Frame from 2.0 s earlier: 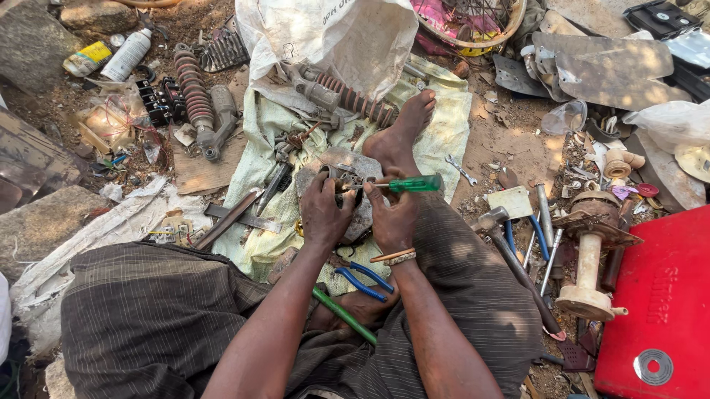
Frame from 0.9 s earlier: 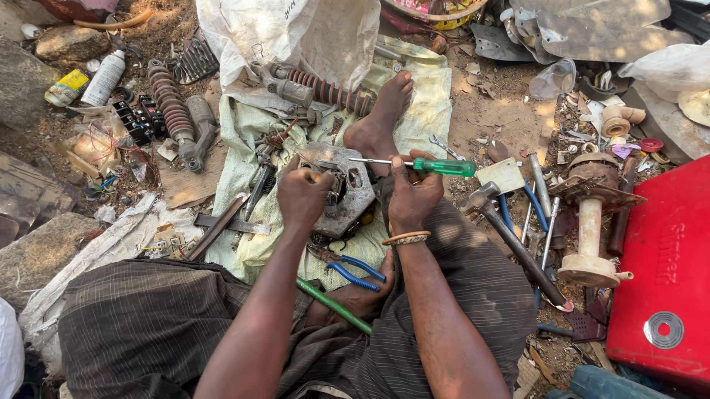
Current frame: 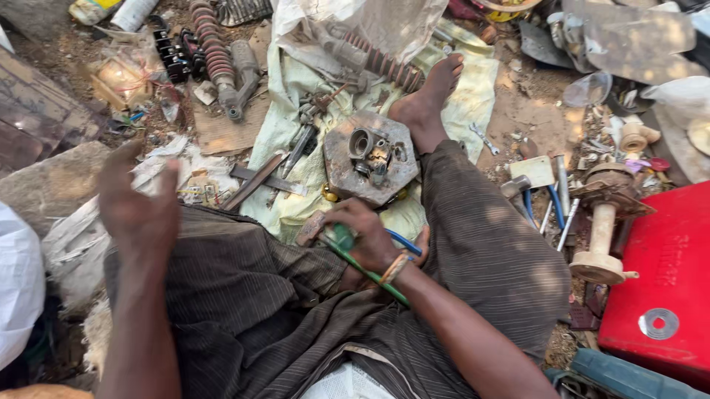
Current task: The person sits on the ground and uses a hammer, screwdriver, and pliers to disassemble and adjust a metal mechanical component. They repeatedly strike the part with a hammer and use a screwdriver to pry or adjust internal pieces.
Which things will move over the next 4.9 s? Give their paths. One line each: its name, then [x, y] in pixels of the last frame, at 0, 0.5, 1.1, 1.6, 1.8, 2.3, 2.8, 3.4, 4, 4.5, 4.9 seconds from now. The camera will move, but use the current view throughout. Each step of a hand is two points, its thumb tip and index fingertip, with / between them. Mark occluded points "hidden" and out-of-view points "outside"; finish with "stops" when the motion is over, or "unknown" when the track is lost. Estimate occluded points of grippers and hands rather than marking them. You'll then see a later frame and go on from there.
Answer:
green-handled hammer: [355, 263] [355, 276] [371, 269] [394, 173] [418, 133] [424, 116] [422, 144] [419, 147] [416, 256] [406, 262] [396, 275]
small metal valve cover: hidden hidden hidden hidden hidden hidden hidden hidden [386, 144] [388, 158] [412, 235]
left hand: [172, 173]/[138, 160] [371, 173]/[363, 120] [356, 167]/[361, 125] [356, 169]/[360, 128] [355, 167]/[360, 127] [358, 175]/[361, 133] [360, 173]/[363, 133] [359, 177]/[367, 136] [389, 146]/[389, 122] [393, 156]/[389, 133] [375, 220]/[375, 206]
right hand: [328, 235]/[322, 221] [335, 256]/[355, 262] [364, 275]/[368, 258] [381, 175]/[390, 158] [413, 152]/[423, 126] [422, 139]/[432, 117] [422, 164]/[428, 144] [416, 157]/[426, 139] [415, 244]/[405, 244] [392, 247]/[413, 233] [405, 247]/[413, 218]

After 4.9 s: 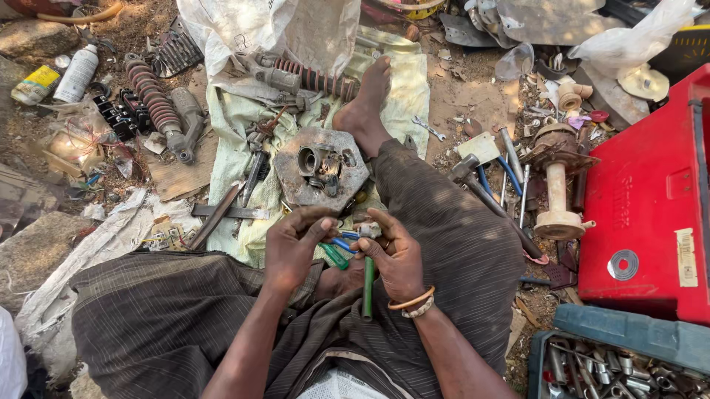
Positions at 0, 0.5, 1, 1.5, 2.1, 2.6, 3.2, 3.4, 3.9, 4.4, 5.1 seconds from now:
small metal valve cover: [367, 231] [350, 259] [358, 264] [359, 260] [356, 256] [353, 264] [385, 237] [382, 232] [365, 232] [311, 280] [259, 288]
thin wire strand: [332, 231] [316, 263] [311, 255] [305, 256] [222, 274] [333, 276] [273, 254] [160, 293] outside hidden hidden
left hand: [329, 223]/[329, 210] [333, 261]/[336, 244] [325, 263]/[333, 253] [325, 263]/[330, 251] [323, 269]/[327, 255] [342, 280]/[327, 278] [298, 253]/[301, 246] [321, 285]/[330, 258] outside outside outside
right hand: [362, 242]/[367, 215] [343, 275]/[349, 244] [350, 286]/[359, 246] [356, 282]/[362, 245] [357, 277]/[362, 241] [353, 281]/[353, 244] [393, 251]/[391, 221] [387, 244]/[385, 217] [372, 239]/[364, 219] [323, 281]/[307, 262] [255, 297]/[261, 275]

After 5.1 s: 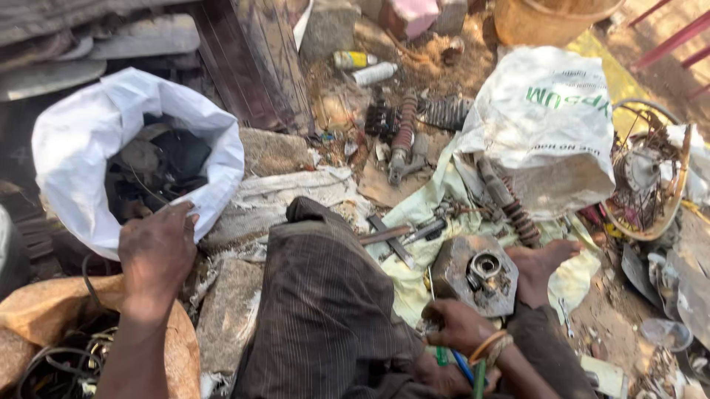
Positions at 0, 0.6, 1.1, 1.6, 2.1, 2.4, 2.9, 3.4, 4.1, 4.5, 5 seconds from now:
green-handled hammer: [480, 377] [480, 377] [480, 377] [480, 377] [480, 377] [480, 377] [480, 377] [480, 377] [480, 377] [480, 377] [494, 388]
metal carburetor body: [486, 274] [486, 274] [486, 274] [482, 278] [452, 269] [458, 271] [490, 299] [500, 306] [492, 310] [453, 274] [443, 259]
left hand: [192, 217]/[188, 207] [153, 219]/[154, 224] [325, 220]/[321, 204] [488, 295]/[518, 258] [475, 291]/[484, 252] [464, 298]/[476, 260] [504, 329]/[504, 274] [521, 343]/[518, 284] [524, 355]/[518, 279] [477, 301]/[465, 248] [463, 286]/[469, 245]
right hand: [424, 330]/[433, 318] [396, 289]/[393, 268] [580, 366]/[578, 360] [557, 338]/[553, 333] [544, 336]/[541, 333] [532, 335]/[531, 332] [524, 339]/[534, 319] [538, 343]/[545, 325] [551, 340]/[532, 326] [495, 343]/[499, 344] [481, 393]/[504, 375]

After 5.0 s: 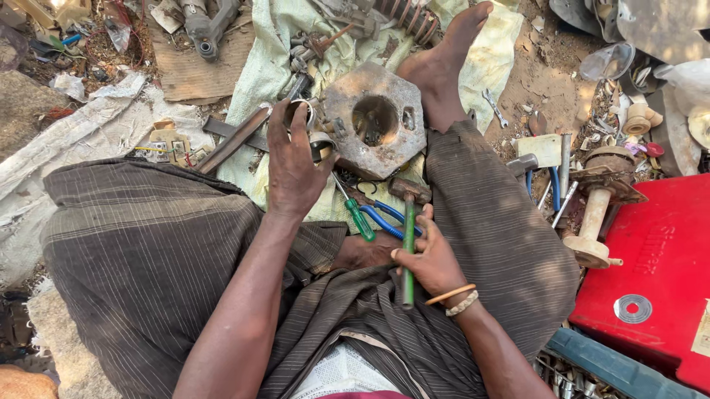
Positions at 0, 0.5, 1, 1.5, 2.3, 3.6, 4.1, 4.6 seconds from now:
green-handled hammer: [409, 238] [420, 223] [341, 176] [372, 160] [380, 144] [601, 144] [466, 94] [379, 152]
left hand: [336, 156]/[306, 108] [334, 166]/[298, 99] [336, 162]/[295, 96] [339, 162]/[299, 96] [333, 161]/[292, 98] [331, 157]/[290, 98] [323, 155]/[288, 100] [327, 158]/[282, 102]
right hand: [397, 252]/[419, 216] [412, 222]/[410, 209] [343, 183]/[359, 149] [373, 164]/[387, 134] [400, 174]/[402, 169] [522, 178]/[490, 181] [473, 155]/[460, 169] [406, 173]/[409, 188]

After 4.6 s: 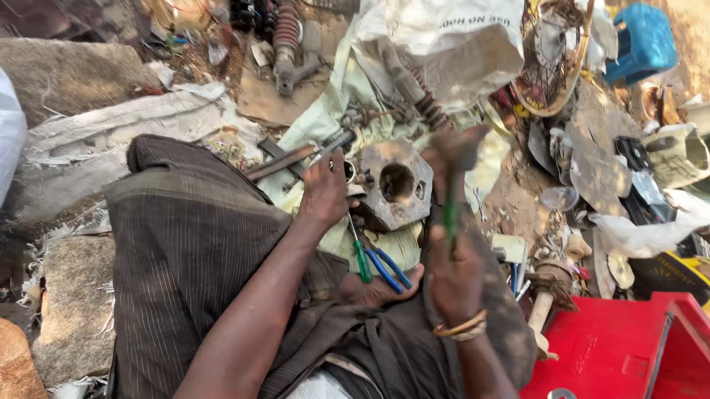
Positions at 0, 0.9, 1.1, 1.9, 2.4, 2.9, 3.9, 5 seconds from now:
green-handled hammer: [449, 213] [429, 269] [432, 276] [437, 271] stops
metal carburetor body: [351, 178] [326, 158] [318, 162] [355, 174] [357, 181] [362, 181] [355, 173] [349, 180]
left hand: [357, 209]/[338, 154] [334, 157]/[315, 148] [318, 140]/[320, 139] [318, 146]/[347, 147] [331, 146]/[362, 149] [345, 149]/[363, 152] [333, 145]/[352, 147] [316, 137]/[363, 139]
right hand: [441, 237]/[436, 251] [428, 264]/[415, 280] [413, 273]/[404, 285] [384, 250]/[382, 242] [383, 246]/[381, 240] [384, 245]/[378, 237] [374, 262]/[384, 242] [407, 223]/[414, 208]

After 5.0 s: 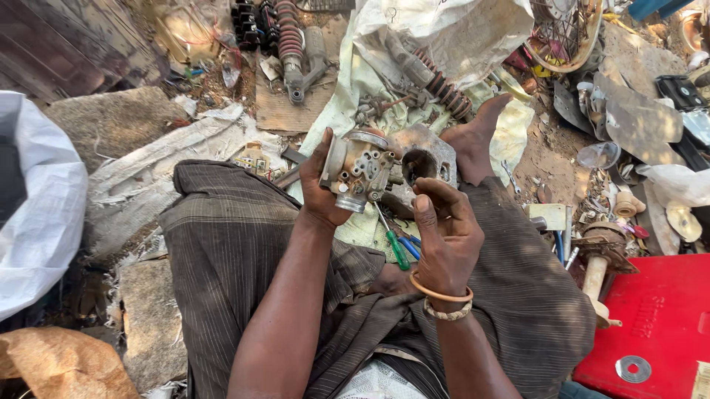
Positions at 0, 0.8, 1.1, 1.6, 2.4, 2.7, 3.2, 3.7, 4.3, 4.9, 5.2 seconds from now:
metal carburetor body: [359, 168] [364, 176] [315, 156] [260, 160] [230, 142] [236, 138] [311, 129] [476, 237] [487, 249] [385, 207] [420, 182]
left hand: [323, 132]/[367, 127] [343, 163]/[381, 159] [306, 161]/[328, 145] [265, 180]/[287, 186] [224, 183]/[262, 135] [234, 170]/[260, 129] [281, 154]/[286, 123] [469, 256]/[485, 233] [502, 290]/[492, 242] [405, 215]/[375, 192] [427, 196]/[408, 170]
right hand: [419, 201]/[425, 186] [386, 232]/[434, 192] [328, 223]/[370, 158] [263, 209]/[299, 138] [211, 224]/[230, 86] [218, 226]/[235, 88] [358, 228]/[359, 193] [495, 244]/[471, 222] [494, 268]/[476, 226] [425, 253]/[448, 219] [449, 246]/[474, 229]

